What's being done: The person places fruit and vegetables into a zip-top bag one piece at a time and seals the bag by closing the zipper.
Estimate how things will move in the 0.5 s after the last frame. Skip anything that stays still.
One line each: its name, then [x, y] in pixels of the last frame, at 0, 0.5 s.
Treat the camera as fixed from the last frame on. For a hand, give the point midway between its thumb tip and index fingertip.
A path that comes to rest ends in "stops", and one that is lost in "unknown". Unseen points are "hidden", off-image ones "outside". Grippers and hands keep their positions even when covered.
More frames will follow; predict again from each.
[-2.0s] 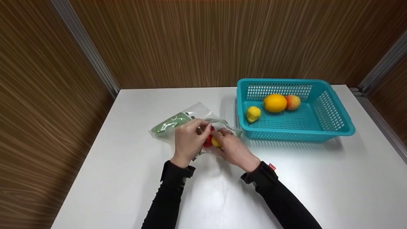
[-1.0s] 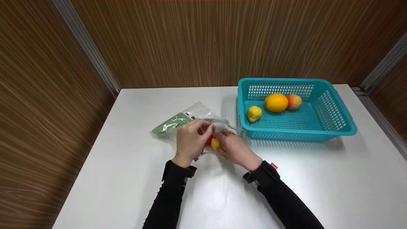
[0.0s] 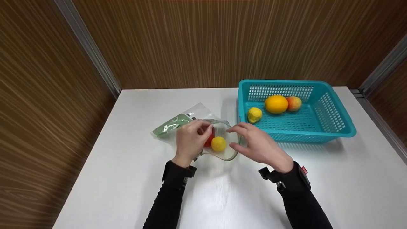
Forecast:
right hand: [232, 137] [254, 117]

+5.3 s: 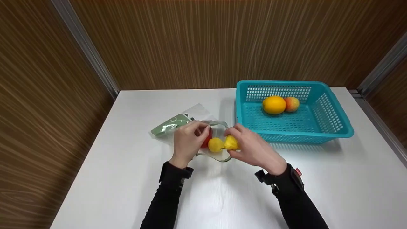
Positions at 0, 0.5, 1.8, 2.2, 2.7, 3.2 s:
yellow pear: [231, 143] [220, 149] [213, 145] stops
right hand: [230, 143] [220, 148] [210, 141] [212, 141] [222, 146] [244, 130]

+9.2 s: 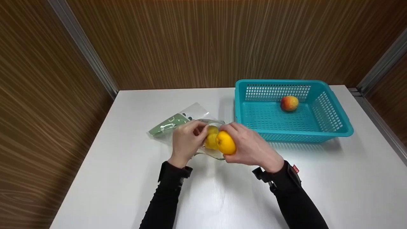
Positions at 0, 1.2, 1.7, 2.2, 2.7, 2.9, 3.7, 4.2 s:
large orange: [226, 142] [211, 147] [209, 144] [208, 142] stops
right hand: [225, 143] [211, 143] [209, 139] [209, 138] [213, 139] [215, 143] [232, 128] [252, 114]

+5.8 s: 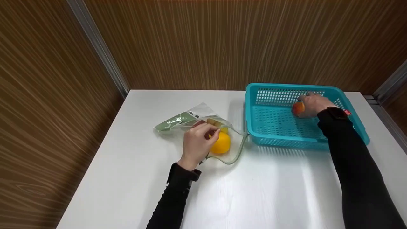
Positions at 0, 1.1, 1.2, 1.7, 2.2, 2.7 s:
red and yellow peach: [300, 109] [296, 113] [295, 113] [301, 104] [299, 97] [282, 111]
right hand: [302, 105] [297, 114] [297, 115] [301, 106] [298, 99] [280, 112]

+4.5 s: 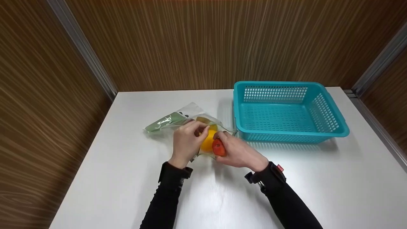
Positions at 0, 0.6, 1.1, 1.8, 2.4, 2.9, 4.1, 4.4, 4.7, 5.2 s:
clear zip-top bag with green print: [191, 128] [191, 127] [189, 127] [189, 127] [188, 127] [188, 127] [191, 129] [191, 129] [191, 129] [198, 132]
yellow pear: [213, 127] [213, 127] [213, 127] [213, 127] [213, 127] [213, 127] [213, 127] [213, 127] [213, 127] [210, 117]
large orange: [209, 140] [209, 140] [209, 140] [209, 140] [209, 140] [209, 140] [209, 140] [209, 140] [209, 140] [206, 132]
red and yellow peach: [219, 148] [215, 145] [211, 144] [211, 144] [210, 145] [210, 143] [210, 141] stops
left hand: [211, 126] [213, 127] [214, 127] [213, 127] [213, 127] [206, 123] [198, 120] [198, 120] [199, 121] [202, 122]
right hand: [217, 147] [214, 141] [211, 138] [211, 139] [210, 141] [213, 143] [228, 146] [230, 149] [231, 147] [234, 127]

